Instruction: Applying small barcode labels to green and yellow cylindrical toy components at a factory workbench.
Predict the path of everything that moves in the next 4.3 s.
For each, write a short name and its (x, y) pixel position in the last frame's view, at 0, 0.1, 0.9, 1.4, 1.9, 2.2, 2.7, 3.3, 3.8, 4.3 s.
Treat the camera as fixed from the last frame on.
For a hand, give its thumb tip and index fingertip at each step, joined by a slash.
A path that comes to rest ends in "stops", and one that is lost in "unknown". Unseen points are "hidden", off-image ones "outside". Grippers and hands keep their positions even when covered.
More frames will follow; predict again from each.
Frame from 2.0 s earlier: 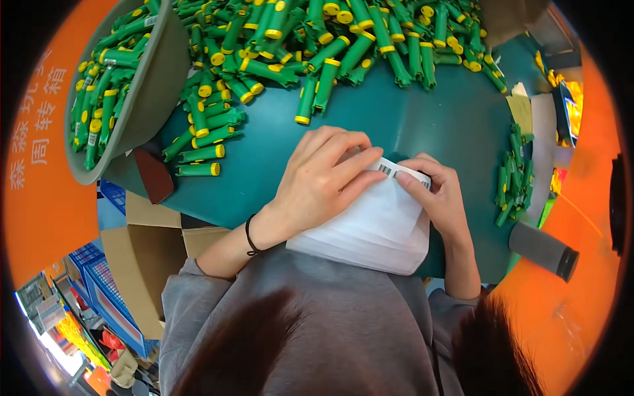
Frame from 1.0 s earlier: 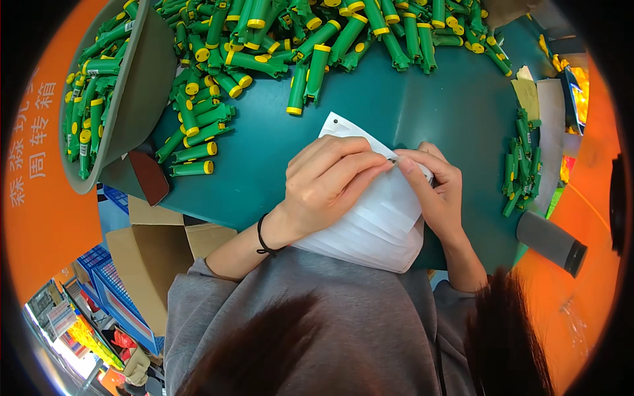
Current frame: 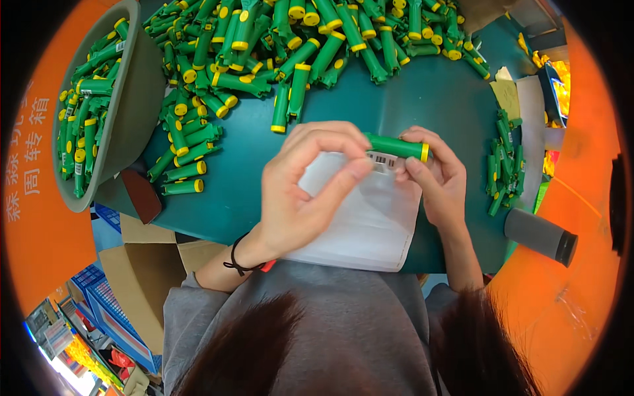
white label backing sheet: (357, 216) (357, 216) (357, 216) (357, 216) (339, 208) (339, 225) (358, 221) (352, 221) (354, 217) (357, 209)
green tube with yellow cap: (394, 148) (392, 162) (390, 176) (363, 176) (70, 82) hidden hidden hidden hidden hidden
small barcode label: (380, 159) (399, 175) (401, 179) (385, 176) hidden hidden hidden hidden hidden hidden
small barcode label: (370, 161) (370, 161) (370, 161) (370, 161) (370, 161) (374, 173) (378, 173) (377, 174) (378, 173) (367, 159)
left hand: (359, 162)/(356, 154) (378, 171)/(377, 162) (386, 176)/(384, 167) (386, 170)/(383, 172) (87, 65)/(77, 56) (349, 170)/(356, 150) (369, 182)/(369, 163) (362, 178)/(366, 170) (361, 172)/(364, 164) (355, 162)/(349, 156)
right hand: (406, 162)/(407, 135) (402, 176)/(407, 145) (397, 190)/(404, 157) (382, 196)/(388, 154) (385, 187)/(397, 160) (377, 189)/(387, 171) (389, 181)/(382, 169) (387, 176)/(380, 168) (389, 173)/(383, 165) (388, 46)/(399, 37)

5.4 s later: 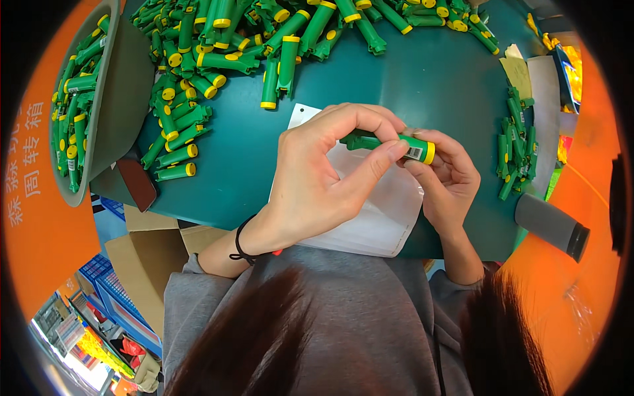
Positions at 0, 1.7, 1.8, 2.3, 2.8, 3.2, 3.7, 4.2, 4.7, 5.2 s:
white label backing sheet: (359, 208) (346, 185) (342, 186) (342, 204) (351, 198) (346, 194) (340, 194) (331, 185) stops
green tube with yellow cap: (390, 145) (165, 46) hidden hidden hidden hidden hidden hidden hidden hidden
green tube with yellow cap: (369, 35) (369, 35) (369, 35) (369, 35) (369, 35) (369, 35) (369, 35) (369, 35) (362, 39) (375, 137)
small barcode label: (388, 143) (388, 143) (382, 145) (385, 153) (389, 148) (386, 152) (379, 143) (352, 130) (351, 115) (341, 84)
small barcode label: (401, 149) (401, 149) (394, 151) (398, 156) hidden hidden hidden (381, 130) stops
small barcode label: (412, 153) (412, 153) (408, 156) (410, 160) hidden hidden hidden (393, 136) stops
small barcode label: (423, 159) (423, 159) (420, 162) (421, 163) hidden hidden hidden (403, 144) stops
left hand: (393, 151)/(390, 141) (151, 88)/(165, 71) (43, 104)/(51, 91) (366, 157)/(374, 139) (364, 153)/(370, 135) (370, 159)/(372, 142) (365, 149)/(362, 144) (346, 137)/(340, 128) (344, 140)/(336, 116) (358, 148)/(328, 89)
right hand: (406, 167)/(417, 129) (415, 148)/(420, 128) (403, 163)/(411, 141) (386, 166)/(393, 137) (396, 157)/(387, 149) (396, 160)/(386, 146) (392, 151)/(382, 143) (388, 87)/(380, 108) (390, 47)/(363, 32) (401, 160)/(403, 126)

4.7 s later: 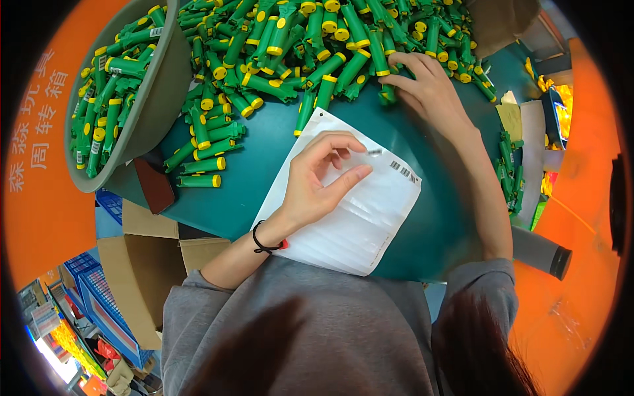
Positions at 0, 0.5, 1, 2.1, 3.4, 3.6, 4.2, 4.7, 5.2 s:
white label backing sheet: (342, 203) (342, 203) (342, 203) (344, 204) (354, 218) (352, 215) (348, 212) stops
green tube with yellow cap: (386, 87) (395, 172) (402, 184) (282, 62) hidden hidden hidden hidden hidden
green tube with yellow cap: hidden hidden (400, 103) (400, 103) (400, 103) (400, 103) (400, 103) (396, 138) (397, 180)
small barcode label: (374, 152) (373, 126) (416, 191) (298, 62) hidden hidden hidden hidden hidden
small barcode label: (394, 165) (394, 165) (394, 165) (394, 165) (385, 179) (393, 184) (377, 174) (380, 179) (409, 186)
small barcode label: (404, 171) (404, 171) (404, 171) (404, 171) (402, 181) (400, 178) (393, 168) stops
left hand: (364, 173)/(359, 152) (377, 180)/(360, 129) (401, 192)/(400, 182) (262, 74)/(264, 64) (379, 187)/(373, 166) (380, 189)/(382, 174) (369, 175)/(366, 168) (366, 176)/(365, 168) (397, 185)/(396, 178)
right hand: (405, 94)/(386, 79) (408, 193)/(413, 164) (408, 204)/(420, 176) (412, 196)/(427, 162) (400, 183)/(385, 179) (402, 189)/(387, 181) (403, 162)/(394, 157) (410, 155)/(416, 132) (404, 198)/(414, 169)

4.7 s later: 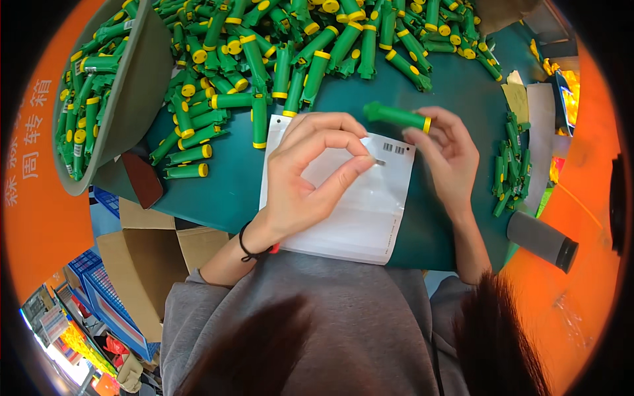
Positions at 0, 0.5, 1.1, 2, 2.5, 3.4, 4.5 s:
white label backing sheet: (339, 198) (339, 198) (339, 198) (337, 193) (343, 199) (336, 193) (328, 187)
green tube with yellow cap: (396, 117) (398, 165) (397, 166) (63, 61) hidden hidden hidden
small barcode label: (378, 162) (409, 169) (407, 170) hidden hidden hidden hidden
small barcode label: (387, 148) (387, 148) (387, 148) (387, 148) (388, 154) (395, 165) (398, 170)
left hand: (363, 159)/(361, 151) (398, 170)/(397, 161) (398, 170)/(395, 161) (65, 55)/(63, 52) (378, 166)/(375, 148) (381, 173)/(379, 163) (381, 174)/(383, 166)
right hand: (412, 135)/(418, 110) (406, 183)/(417, 151) (405, 185)/(416, 155) (401, 178)/(413, 151) (403, 166)/(388, 161) (404, 174)/(390, 168) (404, 181)/(392, 169)

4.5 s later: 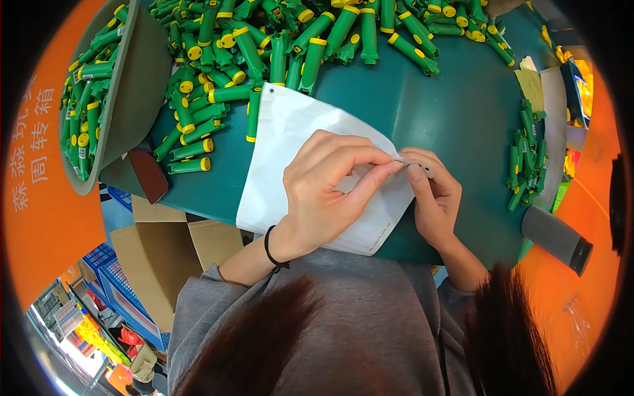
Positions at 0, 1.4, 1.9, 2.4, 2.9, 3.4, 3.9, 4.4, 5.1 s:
green tube with yellow cap: (413, 53) (404, 157) (402, 160) (398, 163) (53, 80) hidden hidden hidden hidden
small barcode label: (399, 160) (426, 163) (423, 164) (417, 160) hidden hidden hidden hidden hidden
small barcode label: hidden hidden hidden hidden (408, 152) (401, 149) (396, 154) (398, 150) (394, 152)
left hand: (384, 164)/(385, 156) (403, 164)/(404, 150) (409, 166)/(407, 154) (412, 156)/(403, 161) (58, 75)/(65, 69) (386, 157)/(379, 142) (383, 159)/(382, 152) (381, 156)/(377, 144) (377, 157)/(374, 150)
right hand: (411, 171)/(398, 159) (417, 176)/(429, 143) (416, 180)/(427, 147) (412, 180)/(419, 149) (410, 169)/(422, 139) (413, 149)/(399, 148) (413, 157)/(397, 151) (412, 151)/(399, 145) (414, 45)/(431, 30)

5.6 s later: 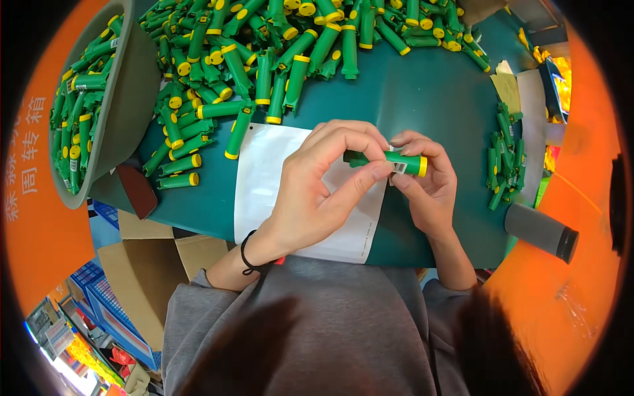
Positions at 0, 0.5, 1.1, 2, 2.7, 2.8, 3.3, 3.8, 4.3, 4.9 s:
grey thermos bottle: (541, 232) (541, 232) (541, 232) (541, 232) (540, 227) (542, 232) (468, 256) (461, 240) (459, 227) (461, 229)
green tube with yellow cap: (388, 161) (394, 167) (391, 167) (157, 44) hidden hidden hidden hidden hidden hidden
left hand: (380, 172)/(379, 163) (390, 174)/(389, 166) (390, 174)/(385, 158) (155, 55)/(156, 51) (213, 79)/(224, 10) (273, 126)/(300, 45) (467, 294)/(530, 222) (437, 278)/(506, 209) (437, 258)/(497, 194) (438, 259)/(504, 199)
right hand: (394, 178)/(406, 149) (392, 185)/(407, 155) (395, 186)/(408, 158) (423, 198)/(479, 160) (530, 212)/(541, 218) (528, 217)/(541, 219) (381, 264)/(424, 186) (397, 235)/(436, 167) (399, 229)/(435, 164) (398, 228)/(436, 158)

